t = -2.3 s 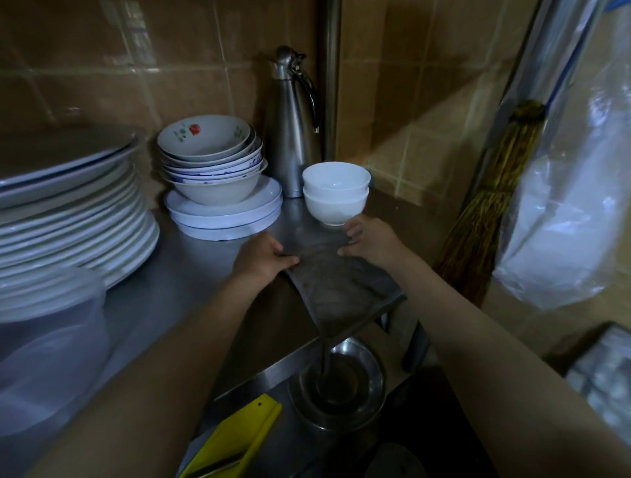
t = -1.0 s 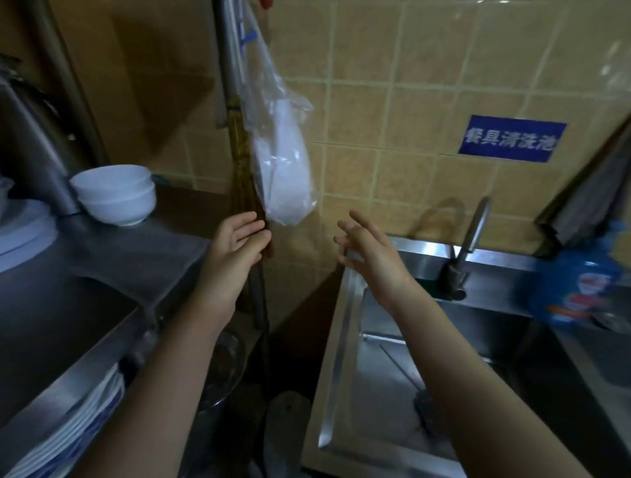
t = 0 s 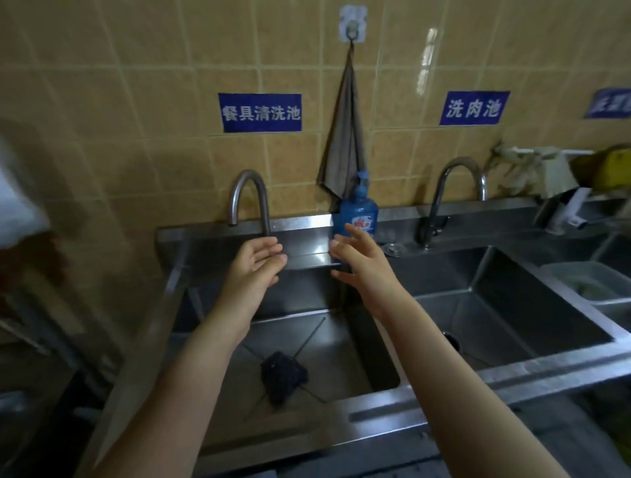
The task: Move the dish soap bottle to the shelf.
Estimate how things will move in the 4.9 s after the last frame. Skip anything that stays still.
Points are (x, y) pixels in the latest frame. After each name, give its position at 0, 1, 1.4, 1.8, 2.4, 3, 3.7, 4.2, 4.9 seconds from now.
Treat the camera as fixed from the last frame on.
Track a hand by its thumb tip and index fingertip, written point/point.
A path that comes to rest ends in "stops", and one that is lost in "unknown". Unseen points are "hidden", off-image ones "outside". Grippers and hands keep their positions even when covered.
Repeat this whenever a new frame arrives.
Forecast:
left hand: (280, 253)/(277, 240) (348, 230)/(342, 220) (352, 236)/(338, 231) (359, 242)/(344, 231) (359, 248)/(344, 231) (358, 248)/(339, 234) (354, 198)/(332, 187) (376, 181)/(342, 163) (295, 244)/(156, 248)
right hand: (330, 242)/(342, 223) (369, 233)/(383, 223) (366, 240)/(374, 229) (360, 248)/(367, 234) (357, 253)/(360, 234) (359, 251)/(363, 234) (351, 213)/(356, 190) (370, 199)/(359, 171) (310, 271)/(189, 216)

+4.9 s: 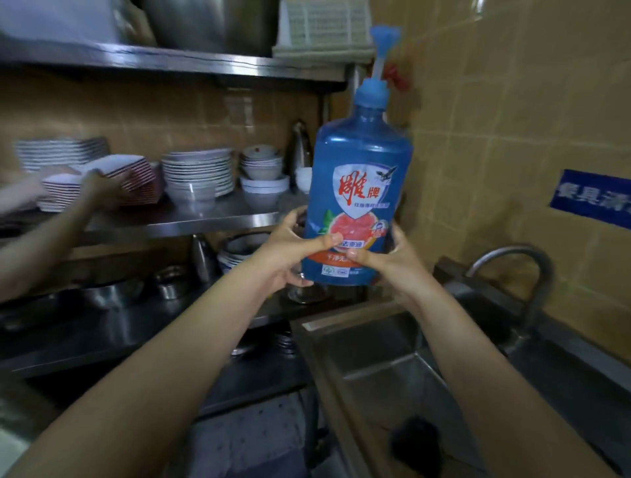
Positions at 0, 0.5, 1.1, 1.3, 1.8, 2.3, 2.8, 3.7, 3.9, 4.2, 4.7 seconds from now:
left hand: (345, 234)/(322, 210) (288, 205)/(272, 190) (295, 185)/(281, 180) (292, 182)/(279, 178) (266, 177)/(259, 174) (254, 185)/(246, 180) (255, 196)/(244, 186) (248, 194)/(241, 186) (248, 189)/(243, 182) (268, 197)/(268, 184) (327, 219)/(329, 205)
right hand: (344, 253)/(361, 215) (289, 217)/(308, 194) (296, 197)/(306, 180) (293, 193)/(303, 178) (270, 186)/(279, 172) (258, 192)/(266, 178) (260, 198)/(270, 184) (262, 192)/(279, 181) (277, 191)/(289, 182) (300, 198)/(315, 192) (367, 220)/(380, 219)

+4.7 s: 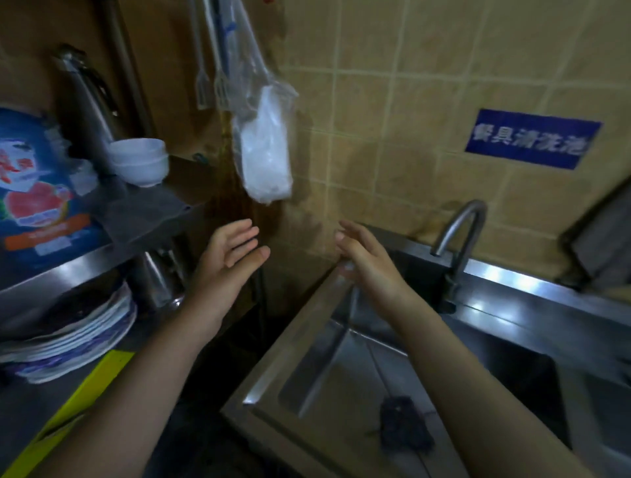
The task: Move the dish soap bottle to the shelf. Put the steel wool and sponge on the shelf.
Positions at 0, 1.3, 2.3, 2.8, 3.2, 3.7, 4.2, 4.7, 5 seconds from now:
steel wool scrubber: (404, 425) (404, 425) (401, 425) (408, 403) (431, 358) (428, 329) (420, 318) stops
left hand: (263, 249)/(254, 220) (413, 361)/(414, 349) (398, 383)/(396, 373) (394, 373)/(394, 362) (399, 336)/(399, 327) (400, 296)/(399, 294) (403, 293)/(401, 288) (406, 288)/(398, 286) (410, 289)/(407, 289)
right hand: (335, 231)/(338, 218) (443, 380)/(451, 383) (407, 422)/(420, 424) (411, 402)/(416, 403) (439, 361)/(443, 363) (437, 327)/(435, 333) (428, 317)/(428, 322) stops

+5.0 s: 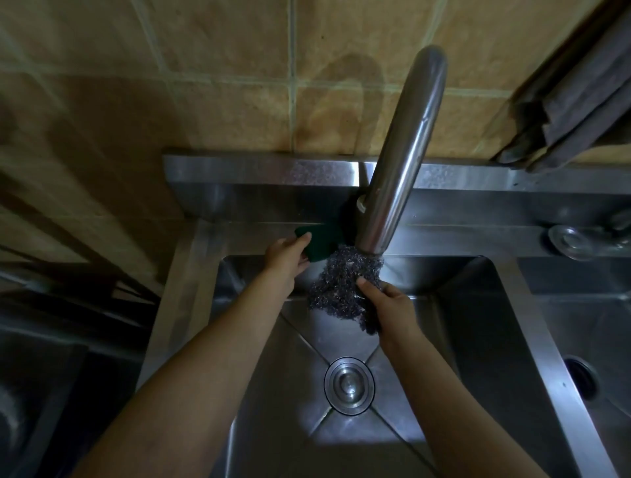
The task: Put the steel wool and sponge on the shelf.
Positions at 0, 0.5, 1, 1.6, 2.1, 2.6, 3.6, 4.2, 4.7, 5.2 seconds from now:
steel wool scrubber: (345, 285) (351, 297) (336, 301) (244, 329) outside hidden hidden hidden hidden hidden
green sponge: (318, 241) (292, 254) (238, 277) (36, 422) hidden hidden hidden hidden hidden hidden
left hand: (310, 238)/(306, 240) (281, 253)/(275, 247) (230, 287)/(225, 274) outside unknown
right hand: (356, 280)/(356, 283) (363, 288)/(364, 287) (349, 285)/(350, 292) (261, 302)/(258, 295) outside unknown

